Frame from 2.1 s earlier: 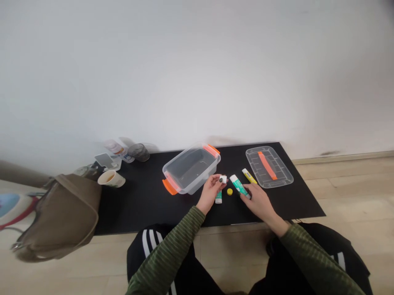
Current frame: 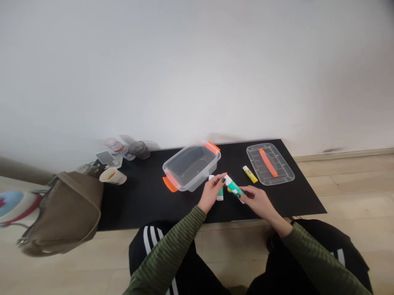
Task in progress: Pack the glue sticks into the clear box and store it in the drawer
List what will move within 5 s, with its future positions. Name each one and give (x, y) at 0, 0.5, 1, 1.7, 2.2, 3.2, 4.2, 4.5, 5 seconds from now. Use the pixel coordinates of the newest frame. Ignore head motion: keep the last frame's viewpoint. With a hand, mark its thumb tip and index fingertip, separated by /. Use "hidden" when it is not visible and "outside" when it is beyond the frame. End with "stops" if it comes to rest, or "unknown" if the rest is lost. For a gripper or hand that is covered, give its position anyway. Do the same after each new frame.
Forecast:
green and white glue stick: (234, 188) (240, 182) (233, 183) (229, 186) stops
yellow glue stick: (250, 175) (250, 175) (250, 175) (249, 176) (237, 189) (236, 191) (234, 188) (237, 183) (235, 182)
white glue stick cap: (227, 179) (234, 175) (229, 175) (225, 176) stops
yellow glue stick cap: (229, 190) (229, 191) (229, 192) (226, 184) (224, 181) (227, 185) (228, 179) (233, 173) (238, 172)
left hand: (225, 180)/(227, 175) (234, 193)/(238, 192) (231, 194)/(235, 190) (227, 186)/(226, 181) (222, 180)/(222, 179) (226, 185)/(226, 181) (187, 172)/(181, 163) (175, 166)/(174, 165) (177, 165)/(175, 159)
right hand: (239, 195)/(236, 190) (243, 188)/(242, 186) (234, 189)/(235, 187) (249, 179)/(250, 179) (239, 193)/(234, 187) (239, 195)/(234, 188) (235, 190)/(232, 190) (239, 184)/(237, 184) (238, 184)/(238, 183)

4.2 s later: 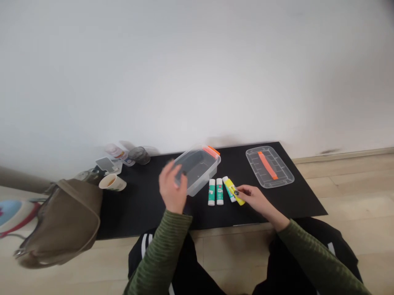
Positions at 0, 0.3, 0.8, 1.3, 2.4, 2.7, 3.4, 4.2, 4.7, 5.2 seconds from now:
clear plastic box with orange latches: (193, 170) (194, 171) (198, 169) (200, 172) (203, 173) stops
green and white glue stick: (229, 189) (229, 189) (229, 189) (229, 189) (233, 188) (237, 187) (186, 181) stops
green and white glue stick: (220, 192) (220, 192) (220, 192) (220, 192) (220, 192) (220, 192) (220, 192) (220, 192) (223, 192) (234, 192)
yellow glue stick: (235, 192) (238, 186) (237, 184) (191, 178) (184, 186) stops
white glue stick cap: (225, 179) (225, 179) (225, 179) (225, 179) (229, 179) (235, 178) (184, 173) stops
yellow glue stick cap: (229, 183) (234, 177) (239, 175) (188, 170) (181, 179) stops
left hand: (188, 177)/(182, 167) (176, 170)/(175, 170) (178, 169)/(175, 164) (178, 177)/(177, 166) (178, 177)/(178, 168) stops
right hand: (236, 193)/(233, 193) (240, 187)/(237, 188) (238, 188)/(239, 186) (195, 180)/(196, 178) (234, 186)/(235, 182) (237, 188)/(239, 185) (189, 177)/(192, 169) (239, 183)/(238, 181) (226, 192)/(229, 186) (236, 193)/(239, 190)

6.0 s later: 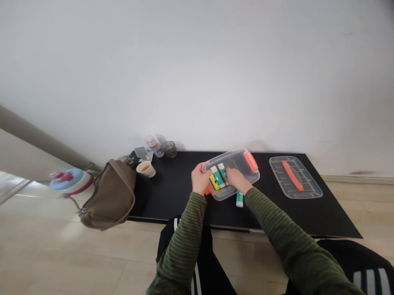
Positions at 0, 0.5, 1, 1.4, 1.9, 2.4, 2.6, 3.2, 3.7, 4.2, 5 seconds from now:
clear plastic box with orange latches: (231, 173) (231, 173) (231, 174) (234, 175) (252, 188) (256, 192) stops
clear lid with orange handle: (294, 176) (294, 176) (294, 176) (294, 176) (294, 176) (294, 176) (294, 176) (294, 176) (295, 175) (306, 165) (259, 183)
green and white glue stick: (218, 177) (218, 177) (219, 178) (222, 179) (240, 191) (246, 195) (242, 195) stops
green and white glue stick: (224, 175) (225, 175) (229, 176) (231, 178) (254, 193) (261, 195) (256, 196) (256, 192) stops
green and white glue stick: (240, 197) (240, 197) (242, 194) (259, 199) (264, 184) (259, 193) (257, 194) (256, 191) (263, 191) (267, 190) (268, 193)
yellow glue stick: (214, 181) (214, 181) (215, 181) (217, 182) (235, 194) (238, 197) (237, 197) (235, 194) stops
white glue stick cap: (214, 170) (214, 169) (216, 170) (218, 171) (238, 182) (244, 185) (240, 184) (239, 184) (239, 184) (239, 184) hidden
yellow glue stick cap: (211, 176) (211, 176) (212, 175) (214, 176) (233, 185) (236, 189) (235, 189) (234, 188) (234, 188) (234, 189) hidden
left hand: (209, 172)/(210, 164) (209, 172)/(209, 164) (210, 172)/(210, 164) (212, 172)/(212, 164) (231, 178)/(231, 171) (233, 183)/(235, 173) (233, 182)/(235, 173) (233, 177)/(232, 171) (232, 175)/(229, 172) (231, 179)/(229, 171) (229, 173)/(230, 174)
right hand: (226, 178)/(227, 174) (255, 189)/(254, 186) (239, 196)/(244, 193) (258, 197)/(260, 196) (263, 185)/(265, 180) (259, 194)/(258, 192) (258, 191)/(257, 191) (299, 192)/(294, 190) (295, 197)/(292, 199) (320, 181)/(325, 177) (286, 169)/(285, 166)

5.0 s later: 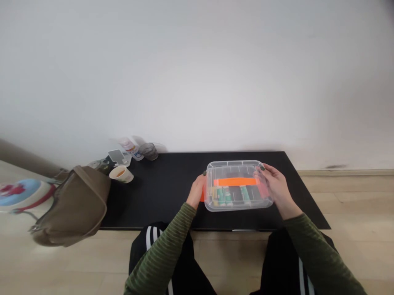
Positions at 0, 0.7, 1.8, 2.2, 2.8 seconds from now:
right hand: (262, 168)/(262, 165) (255, 172)/(254, 169) (257, 184)/(256, 174) stops

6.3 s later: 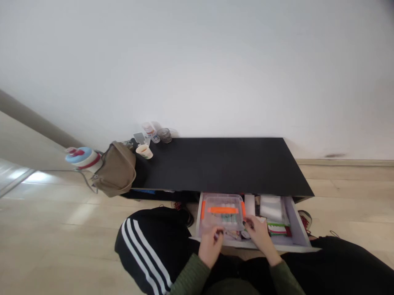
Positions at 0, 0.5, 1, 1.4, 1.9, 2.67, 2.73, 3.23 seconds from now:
white drawer: (249, 225) (251, 221) (248, 200) (247, 198) stops
left hand: (220, 235)/(224, 232) (227, 234)/(231, 242) unknown
right hand: (246, 225)/(243, 221) (242, 236)/(242, 248) (240, 208)/(237, 210) (237, 206)/(236, 198) unknown

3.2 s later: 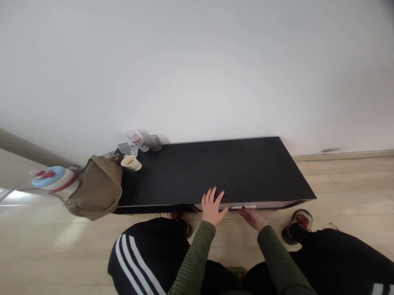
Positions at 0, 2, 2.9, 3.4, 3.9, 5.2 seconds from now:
clear plastic box with orange latches: hidden (281, 223) (239, 177) (239, 174) (233, 170) (212, 160)
clear lid with orange handle: hidden (281, 216) (238, 172) (239, 170) (232, 165) (267, 146)
yellow glue stick: hidden (250, 202) (220, 176) (219, 177) (217, 175) (207, 168)
white drawer: (246, 206) (249, 242) (244, 208) (242, 205) stops
left hand: (226, 209)/(223, 192) (251, 267)/(248, 271) (240, 222)/(235, 212) (212, 166)/(210, 168) (209, 159)/(212, 162) (186, 157)/(187, 156)
right hand: (243, 208)/(243, 209) (304, 207)/(303, 202) (258, 167)/(258, 171) (258, 162)/(259, 169) (260, 154)/(256, 159) (275, 160)/(269, 155)

